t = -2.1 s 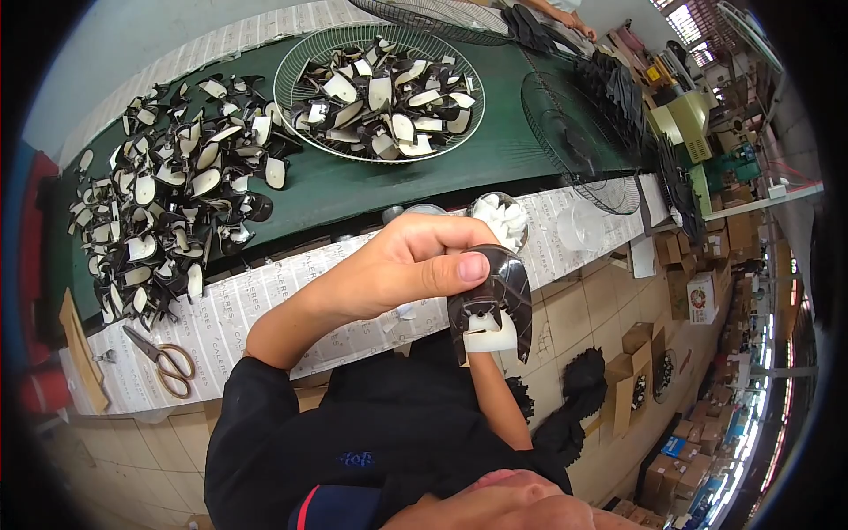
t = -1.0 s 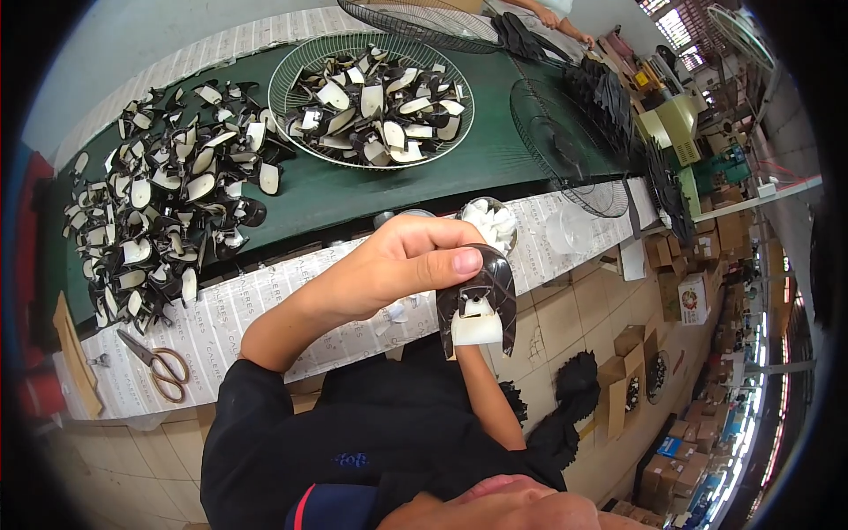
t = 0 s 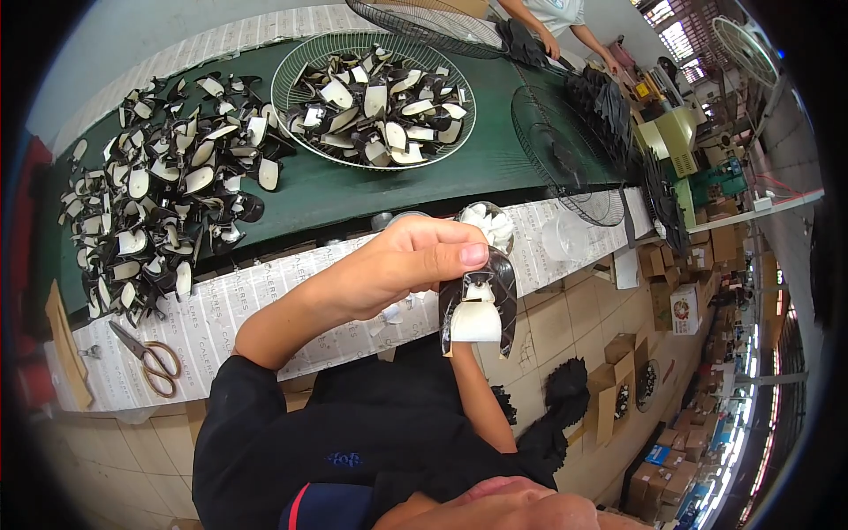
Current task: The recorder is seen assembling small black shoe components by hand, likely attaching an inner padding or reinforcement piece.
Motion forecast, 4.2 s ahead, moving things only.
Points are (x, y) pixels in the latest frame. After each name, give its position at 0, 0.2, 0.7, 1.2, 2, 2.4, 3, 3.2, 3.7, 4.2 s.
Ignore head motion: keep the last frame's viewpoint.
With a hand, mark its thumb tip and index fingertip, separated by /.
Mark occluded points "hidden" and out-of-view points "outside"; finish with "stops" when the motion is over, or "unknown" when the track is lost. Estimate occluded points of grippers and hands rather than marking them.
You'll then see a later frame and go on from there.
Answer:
left hand: (478, 252)/(482, 279) (477, 250)/(485, 276) (484, 262)/(488, 280) (484, 257)/(487, 281) (480, 254)/(491, 279) (480, 258)/(487, 284) (480, 255)/(488, 279) (477, 254)/(486, 281) (486, 244)/(487, 278) (503, 248)/(490, 286)
right hand: (451, 280)/(453, 288) (449, 280)/(452, 287) (434, 286)/(447, 283) (435, 291)/(445, 284) (440, 283)/(453, 290) (441, 286)/(452, 288) (450, 286)/(448, 292) (436, 288)/(448, 278) (450, 286)/(447, 288) (449, 287)/(451, 285)

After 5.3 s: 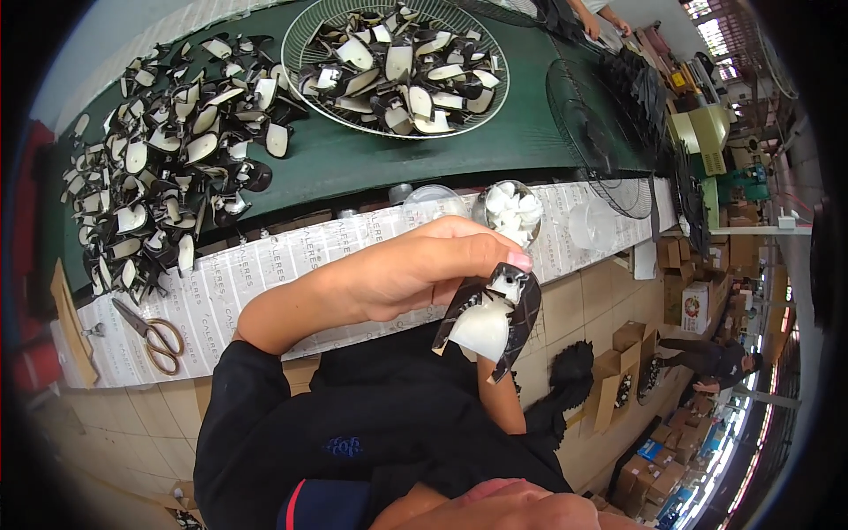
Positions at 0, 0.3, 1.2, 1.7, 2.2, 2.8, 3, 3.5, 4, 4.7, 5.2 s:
black and white shoe heel piece: (492, 315) (480, 310) (483, 323) (486, 325) (489, 326) (470, 286) (475, 286) (361, 313) (268, 347) (238, 345) (255, 349)
left hand: (515, 253)/(508, 294) (512, 249)/(511, 289) (511, 278)/(505, 304) (515, 280)/(506, 307) (515, 281)/(508, 308) (490, 233)/(469, 262) (490, 247)/(473, 264) (356, 288)/(360, 295) (247, 339)/(258, 323) (225, 333)/(240, 337) (237, 337)/(253, 339)
right hand: (489, 285)/(484, 268) (561, 413)/(547, 323) (536, 435)/(514, 348) (520, 438)/(504, 356) (553, 423)/(537, 352) (451, 323)/(457, 320) (465, 335)/(467, 332) (418, 337)/(428, 318) (503, 195)/(455, 183) (374, 235)/(355, 218) (367, 236)/(360, 223)

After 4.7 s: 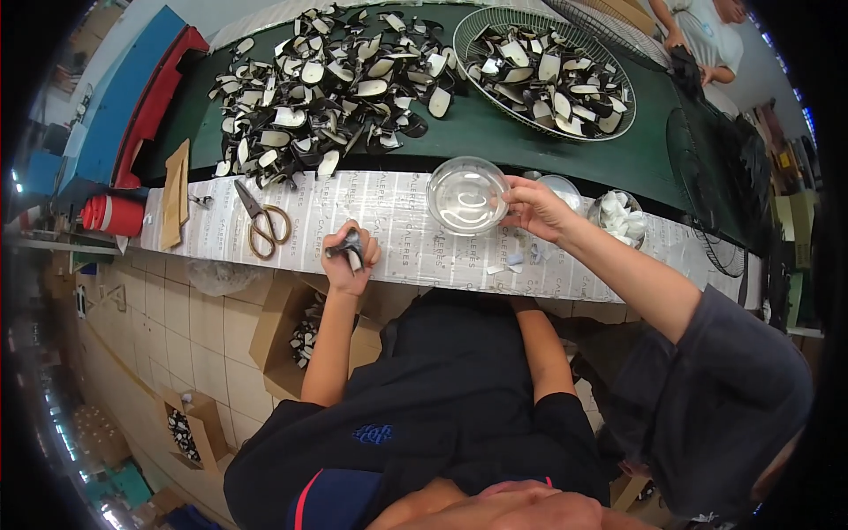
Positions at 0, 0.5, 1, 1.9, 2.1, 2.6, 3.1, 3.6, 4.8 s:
black and white shoe heel piece: (348, 249) (361, 259) (347, 251) (370, 241) (371, 240) (437, 254) (497, 286) (493, 295) (494, 302)
left hand: (342, 233)/(353, 244) (352, 240)/(364, 250) (340, 236)/(352, 246) (355, 223)/(368, 224) (355, 222)/(369, 223) (422, 200)/(458, 220) (500, 222)/(520, 259) (497, 241)/(511, 274) (494, 270)/(500, 290)
right hand: (506, 197)/(492, 183) (498, 199)/(494, 190) (493, 324)/(490, 315) (562, 243)/(573, 236) (561, 243)/(571, 239) (574, 241)/(574, 241) (577, 242)/(574, 238) (576, 241)/(573, 239) (582, 246)/(579, 242)

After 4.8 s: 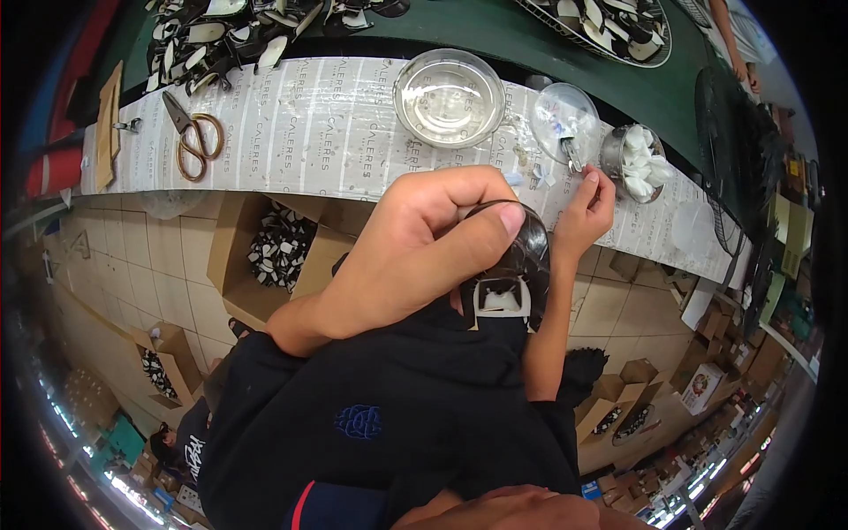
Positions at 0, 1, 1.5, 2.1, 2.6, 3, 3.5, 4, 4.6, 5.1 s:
black and white shoe heel piece: (505, 268) (586, 332) (583, 338) (580, 340) (576, 346) (580, 279) outside hidden hidden hidden
small metal clip: (571, 155) (573, 154) (573, 154) (573, 154) (573, 154) (573, 154) (573, 154) (586, 166) (626, 219) (641, 314)
left hand: (513, 216)/(514, 245) (630, 248)/(606, 295) (625, 271)/(596, 308) (624, 277)/(592, 315) (626, 282)/(593, 318) (610, 209)/(594, 249) unknown
right hand: (596, 177)/(591, 170) (588, 396)/(645, 328) (579, 402)/(632, 334) (578, 402)/(615, 360) (575, 395)/(608, 376) (593, 316)/(619, 302) (582, 249)/(585, 243) (583, 183)/(590, 178) (616, 228)/(617, 222) (626, 311)/(631, 301)

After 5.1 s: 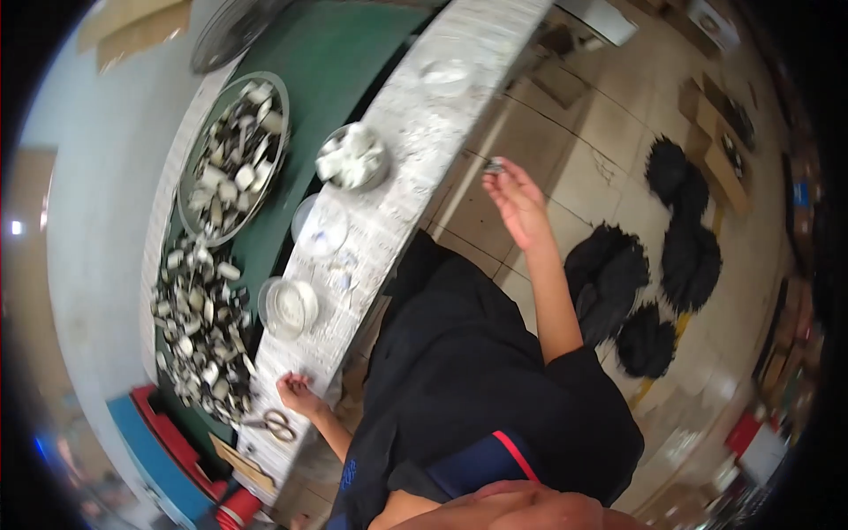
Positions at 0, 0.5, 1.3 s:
small metal clip: (493, 167) (427, 165) (394, 179)
right hand: (503, 173)/(499, 161) (440, 174)/(439, 163) (427, 151)/(422, 153)

